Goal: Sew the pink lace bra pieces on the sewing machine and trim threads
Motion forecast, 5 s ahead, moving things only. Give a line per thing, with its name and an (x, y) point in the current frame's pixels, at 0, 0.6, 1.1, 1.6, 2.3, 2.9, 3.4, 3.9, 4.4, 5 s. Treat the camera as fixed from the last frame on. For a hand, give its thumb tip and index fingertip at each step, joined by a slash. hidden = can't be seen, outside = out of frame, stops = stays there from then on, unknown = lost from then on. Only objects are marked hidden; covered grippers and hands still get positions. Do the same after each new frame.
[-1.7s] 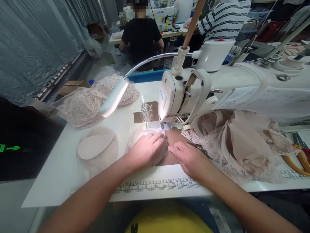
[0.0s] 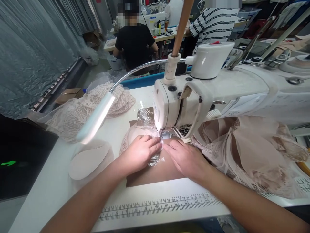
pink lace bra cup: (140, 142) (139, 135) (148, 160) (148, 159) (146, 153) (144, 143) (143, 140) (142, 139) stops
left hand: (154, 151)/(161, 144) (150, 141)/(159, 135) (154, 151)/(152, 151) (157, 154)/(151, 156) (152, 151)/(161, 141) (154, 147)/(161, 142) (155, 146)/(160, 137) (158, 160)/(159, 154) (158, 156)/(162, 157) (158, 153)/(162, 143)
right hand: (174, 150)/(164, 145) (171, 147)/(162, 142) (172, 145)/(163, 143) (173, 147)/(163, 144) (170, 145)/(163, 142) (170, 147)/(161, 142) (170, 147)/(161, 141) (171, 147)/(162, 142) (171, 151)/(163, 151) (173, 150)/(162, 145)

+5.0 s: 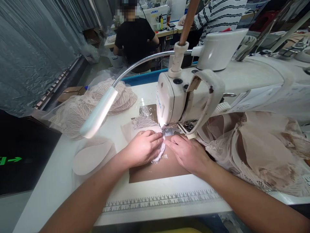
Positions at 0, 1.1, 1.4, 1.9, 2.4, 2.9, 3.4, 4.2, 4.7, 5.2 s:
pink lace bra cup: (144, 135) (142, 136) (142, 134) (140, 134) (139, 129) (134, 127) (133, 129) (125, 128) stops
pink lace bra cup: (93, 159) (93, 159) (93, 159) (93, 159) (93, 159) (93, 159) (93, 159) (164, 185) (162, 169) (159, 164)
left hand: (161, 150)/(165, 140) (161, 151)/(164, 142) (162, 153)/(166, 146) (161, 149)/(165, 144) (157, 140)/(161, 134) (148, 133)/(152, 126) (128, 139)/(125, 128) (158, 156)/(159, 154) (163, 157)/(165, 149) (163, 156)/(163, 138)
right hand: (176, 147)/(165, 142) (175, 147)/(166, 145) (176, 145)/(166, 139) (174, 146)/(165, 143) (173, 144)/(163, 139) (172, 145)/(164, 141) (172, 145)/(163, 140) (175, 147)/(172, 151) (171, 151)/(170, 153) (170, 149)/(166, 142)

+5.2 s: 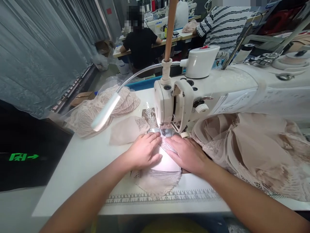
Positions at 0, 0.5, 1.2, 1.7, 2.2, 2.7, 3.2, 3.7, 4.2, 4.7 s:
pink lace bra cup: (159, 163) (155, 159) (149, 155) (147, 152) (147, 152) (150, 152) (149, 152) (149, 150) stops
left hand: (162, 155)/(162, 138) (156, 153)/(162, 136) (160, 149)/(163, 143) (159, 146)/(164, 141) (161, 150)/(168, 143) (144, 140)/(134, 144) (153, 144)/(152, 144) (149, 145)/(149, 143) (157, 149)/(162, 146) (154, 150)/(164, 143)
right hand: (169, 149)/(165, 143) (169, 146)/(166, 142) (175, 147)/(167, 149) (175, 144)/(166, 142) (173, 145)/(165, 142) (166, 154)/(162, 153) (165, 154)/(162, 153) (164, 156)/(160, 153) (164, 157)/(161, 154) (171, 146)/(164, 144)

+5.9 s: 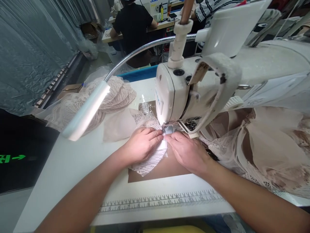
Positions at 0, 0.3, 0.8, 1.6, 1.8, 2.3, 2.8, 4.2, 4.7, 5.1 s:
pink lace bra cup: (148, 146) (147, 142) (146, 138) (146, 135) stops
left hand: (157, 144)/(165, 137) (157, 142)/(164, 135) (156, 142)/(161, 133) (154, 144)/(153, 146) (156, 144)/(154, 146) (157, 150)/(164, 140) (155, 152)/(162, 141) (159, 150)/(165, 139) (159, 149)/(163, 136) (158, 149)/(163, 140)
right hand: (174, 141)/(166, 139) (174, 142)/(165, 140) (175, 142)/(165, 139) (176, 143)/(166, 142) (175, 144)/(164, 142) (177, 146)/(164, 140) (180, 146)/(167, 141) (180, 146)/(169, 144) (179, 144)/(167, 139) (176, 147)/(165, 145)

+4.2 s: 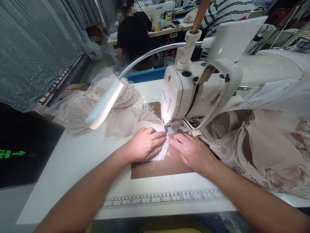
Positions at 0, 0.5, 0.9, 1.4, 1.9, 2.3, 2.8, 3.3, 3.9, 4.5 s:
left hand: (162, 148)/(168, 138) (162, 147)/(166, 136) (161, 147)/(166, 139) (163, 147)/(160, 149) (162, 151)/(164, 150) (162, 155)/(167, 151) (161, 156)/(165, 154) (161, 153)/(166, 150) (162, 145)/(167, 136) (159, 144)/(167, 138)
right hand: (183, 145)/(171, 144) (182, 143)/(169, 139) (178, 146)/(168, 144) (177, 148)/(169, 148) (171, 160)/(166, 156) (171, 162)/(166, 157) (177, 154)/(168, 153) (177, 155)/(168, 154) (178, 153)/(170, 155) (179, 145)/(169, 140)

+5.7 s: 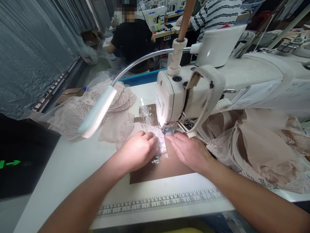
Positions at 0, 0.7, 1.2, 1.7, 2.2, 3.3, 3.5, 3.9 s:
pink lace bra cup: (143, 142) (143, 145) (143, 144) (144, 138) (144, 140) (142, 137) (140, 134) (137, 131)
left hand: (158, 148)/(156, 141) (163, 148)/(166, 140) (162, 153)/(166, 140) (156, 146)/(151, 152) (154, 152)/(154, 153) (159, 147)/(164, 140) (154, 144)/(162, 136) (155, 140)/(158, 131)
right hand: (175, 142)/(167, 137) (175, 142)/(166, 137) (175, 143)/(167, 139) (174, 145)/(164, 140) (171, 150)/(169, 155) (176, 149)/(167, 146) (175, 146)/(165, 141) (175, 146)/(164, 139)

